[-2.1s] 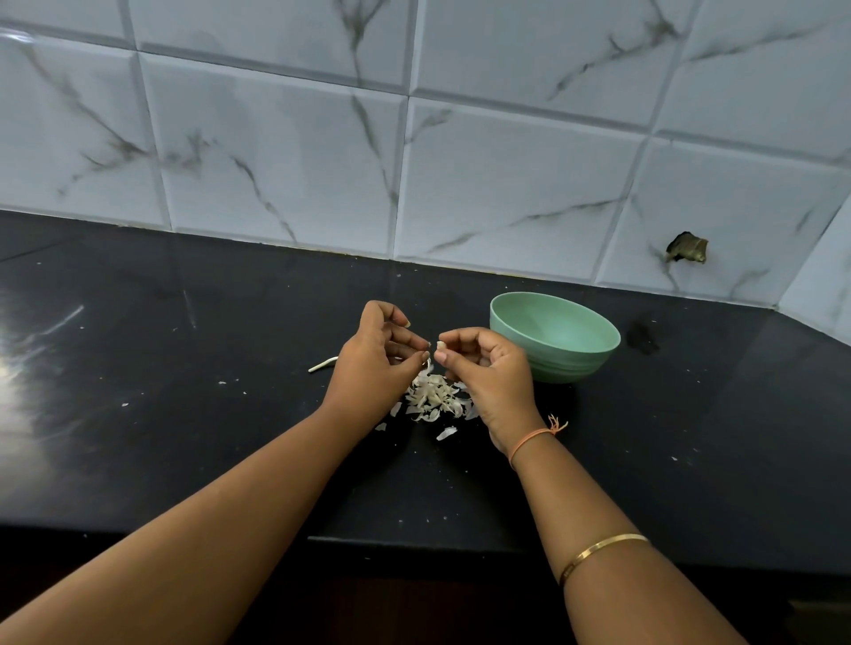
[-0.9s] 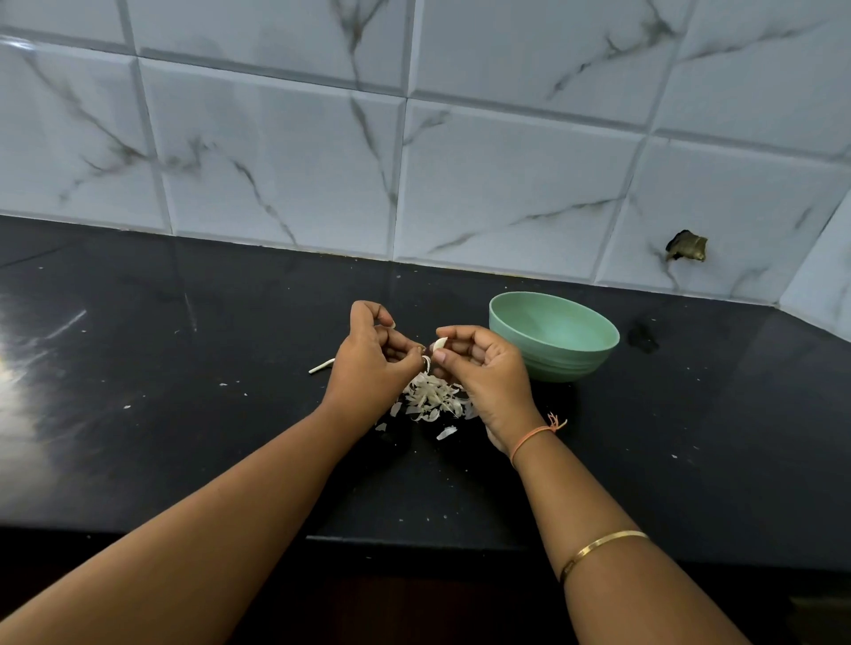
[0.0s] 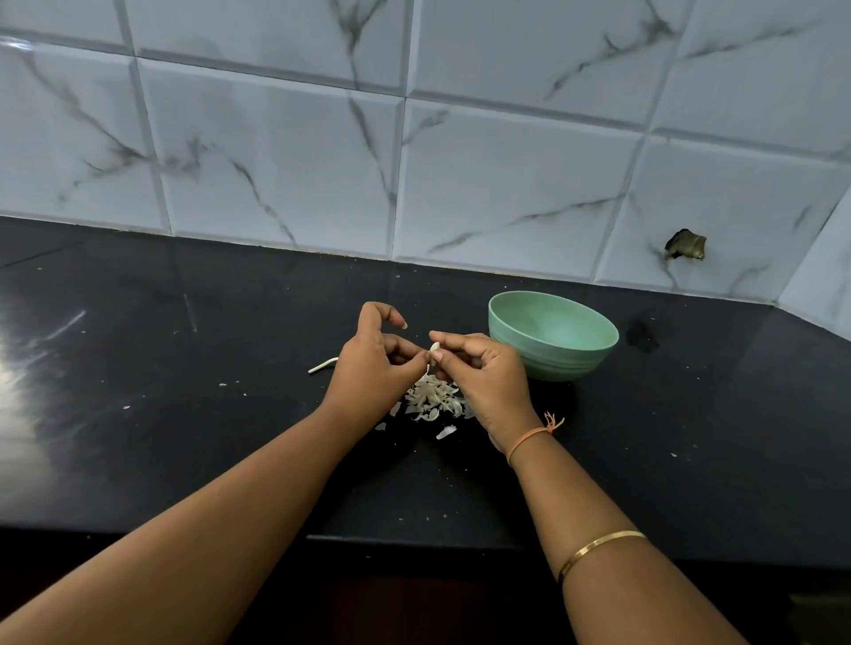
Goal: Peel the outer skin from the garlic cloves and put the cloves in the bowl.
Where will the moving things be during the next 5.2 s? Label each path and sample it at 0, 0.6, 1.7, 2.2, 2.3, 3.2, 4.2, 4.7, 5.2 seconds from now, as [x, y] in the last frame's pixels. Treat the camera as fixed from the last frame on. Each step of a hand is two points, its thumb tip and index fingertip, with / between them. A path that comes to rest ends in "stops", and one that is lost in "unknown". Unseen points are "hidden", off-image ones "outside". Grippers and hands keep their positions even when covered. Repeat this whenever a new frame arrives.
left hand: [433, 353]/[405, 326] [421, 347]/[393, 324] [435, 350]/[405, 324] [432, 350]/[404, 325] [430, 351]/[403, 326] [430, 345]/[403, 311] [431, 346]/[400, 311] [428, 348]/[398, 316] [420, 331]/[393, 313]
right hand: [434, 354]/[428, 332] [431, 356]/[428, 328] [435, 352]/[437, 333] [435, 358]/[439, 335] [435, 358]/[439, 336] [438, 351]/[437, 333] [426, 358]/[430, 350] [425, 358]/[432, 352] [436, 351]/[438, 332]

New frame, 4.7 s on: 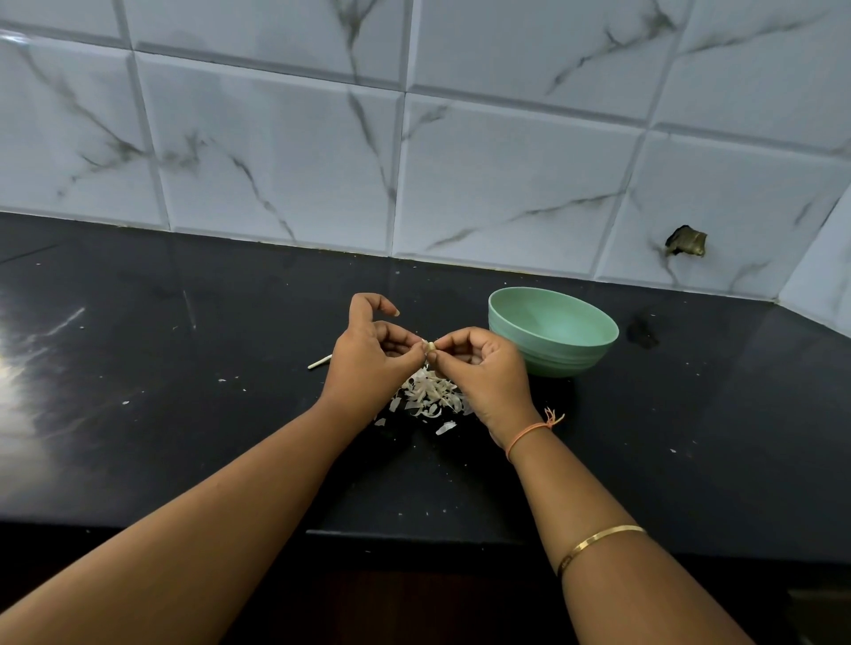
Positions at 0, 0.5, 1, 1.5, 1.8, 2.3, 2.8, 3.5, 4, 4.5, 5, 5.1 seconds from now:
curved garlic clove: [431, 347] [439, 339] [434, 345] [432, 349] [432, 351] [432, 347] [434, 351] [432, 354] [450, 332] [445, 337] [438, 343] [437, 345]
left hand: [427, 344]/[398, 312] [420, 327]/[393, 308] [428, 340]/[402, 310] [431, 343]/[405, 312] [430, 344]/[404, 314] [427, 342]/[401, 312] [430, 345]/[406, 318] [427, 350]/[402, 320] [410, 343]/[387, 318] [423, 344]/[408, 311] [430, 348]/[404, 318] [427, 349]/[402, 319]
right hand: [424, 353]/[432, 348] [436, 347]/[438, 328] [425, 355]/[432, 345] [422, 356]/[430, 351] [424, 358]/[430, 349] [425, 356]/[434, 345] [432, 356]/[436, 352] [430, 360]/[434, 356] [443, 344]/[450, 330] [448, 339]/[446, 328] [438, 346]/[437, 334] [437, 346]/[435, 335]

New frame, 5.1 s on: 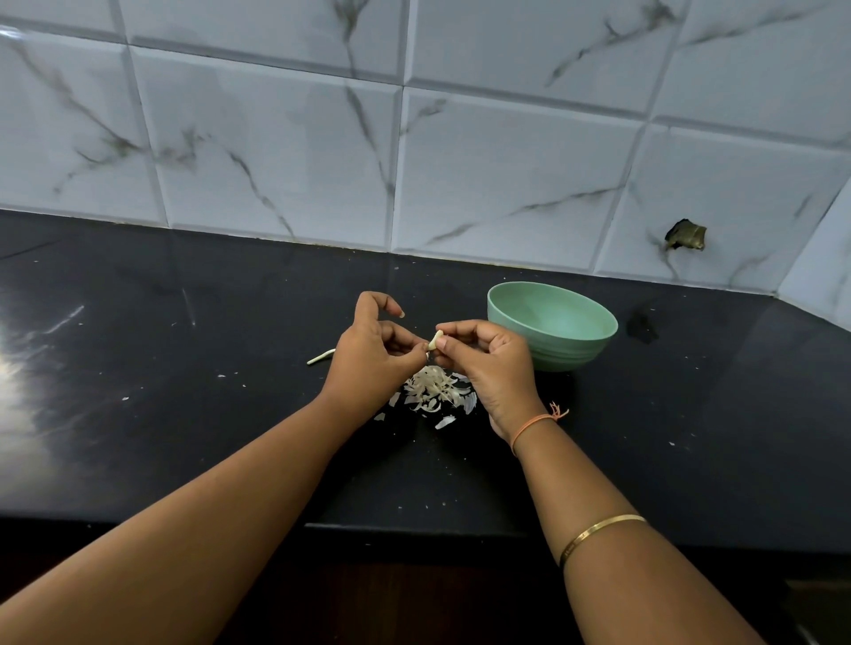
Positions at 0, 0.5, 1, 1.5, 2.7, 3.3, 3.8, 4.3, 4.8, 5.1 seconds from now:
curved garlic clove: [436, 339] [436, 339] [441, 338] [434, 339] [438, 336] [448, 323] [517, 276] hidden hidden hidden
left hand: [427, 344]/[401, 314] [423, 343]/[399, 316] [417, 335]/[391, 311] [433, 341]/[400, 314] [422, 329]/[391, 311] [412, 326]/[392, 307] [387, 307]/[370, 301] [385, 307]/[370, 301] [374, 302]/[357, 300] [375, 302]/[358, 299]
right hand: [436, 341]/[435, 329] [436, 341]/[435, 329] [439, 337]/[439, 325] [435, 342]/[434, 330] [444, 340]/[442, 330] [457, 327]/[455, 320] [536, 273]/[527, 273] [502, 281]/[498, 291] [452, 329]/[454, 332] [400, 390]/[418, 367]

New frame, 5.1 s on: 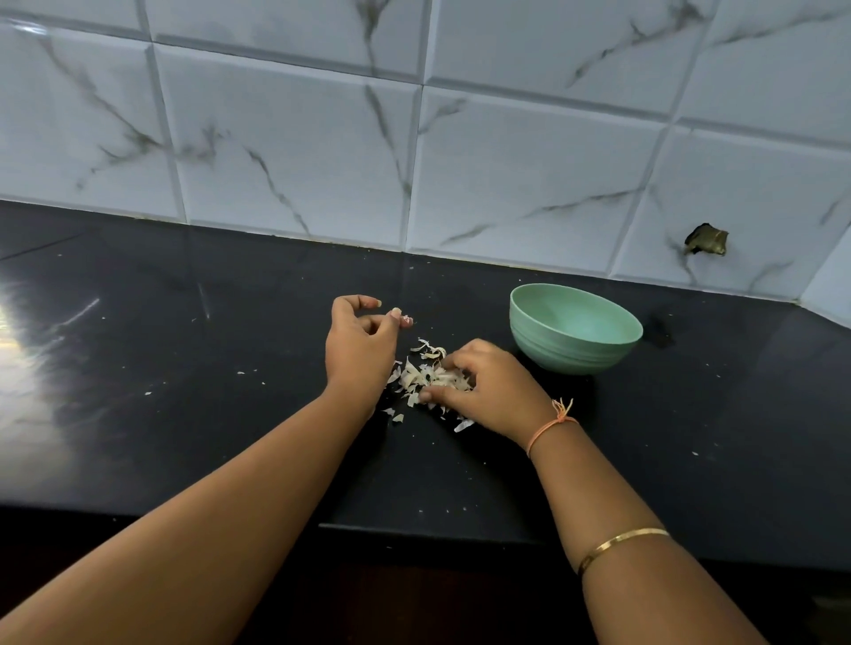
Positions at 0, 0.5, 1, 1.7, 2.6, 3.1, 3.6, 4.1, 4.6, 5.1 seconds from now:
small garlic clove: hidden hidden hidden [447, 339] [439, 336] [424, 323] [421, 323] [448, 337] stops
left hand: [394, 302]/[377, 299] [390, 302]/[373, 299] [387, 301]/[370, 299] [447, 333]/[424, 309] [442, 328]/[414, 305] [428, 316]/[401, 299] [424, 314]/[398, 298] [451, 335]/[425, 305] [446, 337]/[417, 308] [440, 338]/[409, 313]
right hand: [418, 391]/[435, 369] [477, 334]/[465, 324] [466, 354]/[454, 352] [454, 343]/[447, 343] [448, 352]/[451, 339] [461, 336]/[453, 336] [441, 337]/[435, 339] [457, 335]/[450, 335] [454, 340]/[446, 337] [449, 342]/[448, 335]

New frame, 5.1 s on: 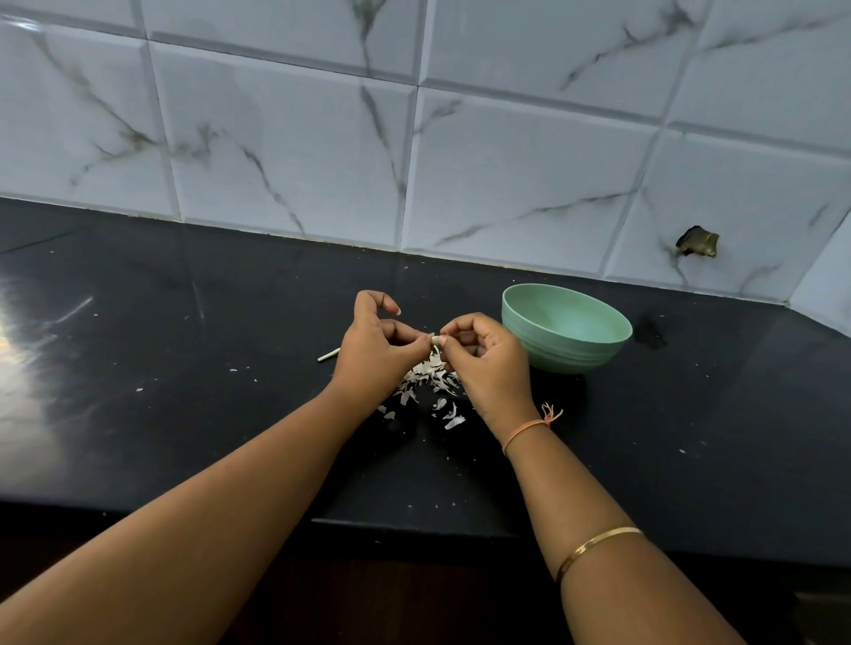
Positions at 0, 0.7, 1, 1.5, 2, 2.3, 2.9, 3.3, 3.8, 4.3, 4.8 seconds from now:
small garlic clove: [436, 339] [444, 330] [450, 326] [439, 333] [438, 334] [440, 334] [439, 338] [435, 340] [434, 341] [455, 330] [444, 334]
right hand: [441, 340]/[440, 333] [444, 329]/[440, 328] [450, 327]/[447, 325] [437, 336]/[440, 328] [436, 336]/[433, 325] [443, 337]/[441, 324] [444, 340]/[437, 334] [439, 342]/[431, 336] [437, 342]/[432, 338] [457, 327]/[452, 317] [449, 333]/[443, 327]

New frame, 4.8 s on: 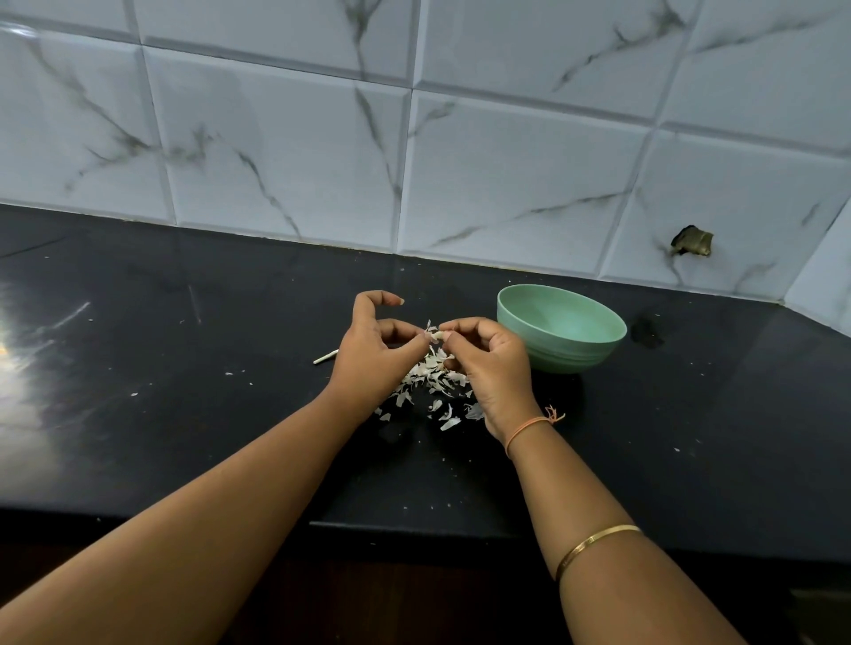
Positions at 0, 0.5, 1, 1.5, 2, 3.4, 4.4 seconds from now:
left hand: [428, 334]/[402, 299] [428, 338]/[396, 302] [424, 339]/[396, 306] [421, 321]/[376, 300] [409, 322]/[375, 298] [396, 309]/[368, 297] [396, 307]/[368, 298]
right hand: [444, 334]/[438, 329] [431, 341]/[429, 334] [438, 338]/[432, 330] [448, 325]/[450, 327] [546, 289]/[537, 290] [464, 333]/[453, 325] [470, 360]/[442, 366]

